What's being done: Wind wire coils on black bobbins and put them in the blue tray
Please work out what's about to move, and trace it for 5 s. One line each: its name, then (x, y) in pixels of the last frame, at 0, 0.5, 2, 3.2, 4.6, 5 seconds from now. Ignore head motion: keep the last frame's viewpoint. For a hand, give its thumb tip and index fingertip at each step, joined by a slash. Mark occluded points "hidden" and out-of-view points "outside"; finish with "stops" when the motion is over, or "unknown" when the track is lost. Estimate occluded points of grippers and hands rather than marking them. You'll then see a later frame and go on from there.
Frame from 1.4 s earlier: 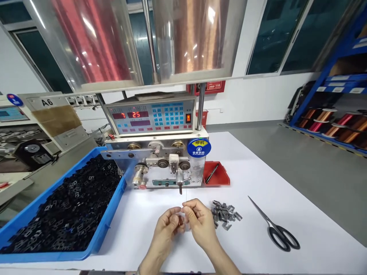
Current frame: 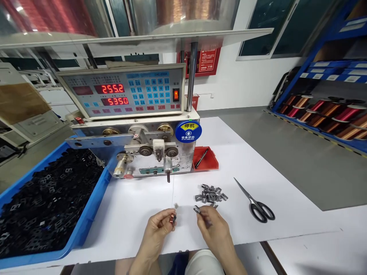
black bobbin with wire coil: (173, 219) (175, 227) (175, 228) (161, 215) (176, 215) (175, 219)
grey U-shaped ferrite core: (197, 209) (179, 225) (182, 229) hidden hidden hidden
left hand: (172, 221)/(173, 211) (176, 229)/(177, 217) (176, 233)/(176, 219) (165, 220)/(166, 212) (181, 208)/(180, 212) (179, 206)/(179, 212)
right hand: (199, 213)/(198, 213) (187, 233)/(179, 232) (182, 232)/(178, 226) (157, 220)/(169, 214) (172, 215)/(174, 205) (209, 198)/(207, 192)

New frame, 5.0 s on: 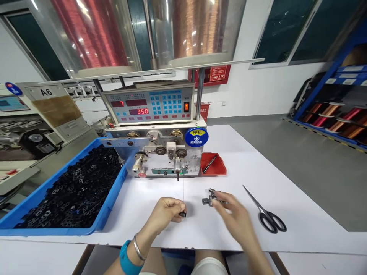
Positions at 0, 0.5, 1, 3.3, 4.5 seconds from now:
black bobbin with wire coil: (182, 214) (179, 215) (178, 218) (149, 210) (149, 210)
black-handled scissors: (263, 212) (267, 213) (227, 224) (263, 212) (263, 212)
left hand: (187, 202)/(187, 209) (183, 205)/(183, 210) (182, 207)/(182, 214) (126, 208)/(130, 203) (84, 196)/(84, 191)
right hand: (215, 199)/(213, 194) (269, 219)/(265, 215) (234, 233)/(222, 219) unknown

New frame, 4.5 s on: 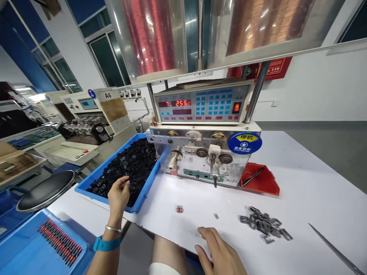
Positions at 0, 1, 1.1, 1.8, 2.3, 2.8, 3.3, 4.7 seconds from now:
black bobbin: hidden (203, 238) (202, 235) (217, 189) (216, 181) stops
left hand: (129, 181)/(129, 177) (201, 239)/(203, 230) (199, 236)/(203, 230) (216, 192)/(221, 187) (216, 181)/(206, 172) (214, 182)/(205, 172) (213, 181)/(205, 173) (214, 182)/(210, 181)
right hand: (202, 243)/(197, 232) (209, 234)/(203, 233) (207, 233)/(203, 234) (218, 175)/(206, 168) (219, 212)/(216, 215) (217, 189)/(215, 195) (214, 185)/(215, 192) (229, 177)/(230, 190)

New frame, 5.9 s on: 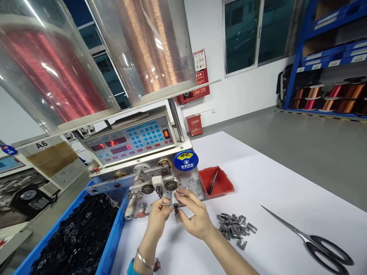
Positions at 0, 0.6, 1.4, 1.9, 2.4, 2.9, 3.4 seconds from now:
left hand: (174, 202)/(169, 208) (172, 209)/(168, 217) (172, 208)/(169, 216) (166, 202)/(165, 208) (166, 198)/(162, 208) (166, 198)/(161, 204) (150, 229)/(146, 236)
right hand: (181, 208)/(174, 194) (181, 208)/(175, 194) (181, 209)/(175, 195) (180, 209)/(176, 195) (180, 208)/(176, 196) (180, 208)/(175, 196) (192, 199)/(197, 186)

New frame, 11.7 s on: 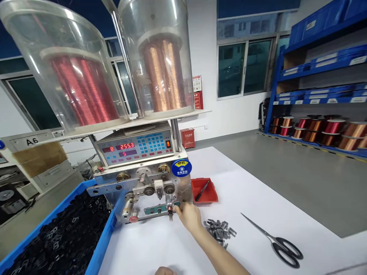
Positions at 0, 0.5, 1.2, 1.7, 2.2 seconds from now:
grey U-shaped ferrite core: hidden hidden (214, 264) (201, 271) (201, 271)
right hand: (175, 207)/(178, 216) (202, 233)/(198, 235) (218, 262)/(214, 256) (209, 248)/(204, 242) (204, 242)/(202, 238)

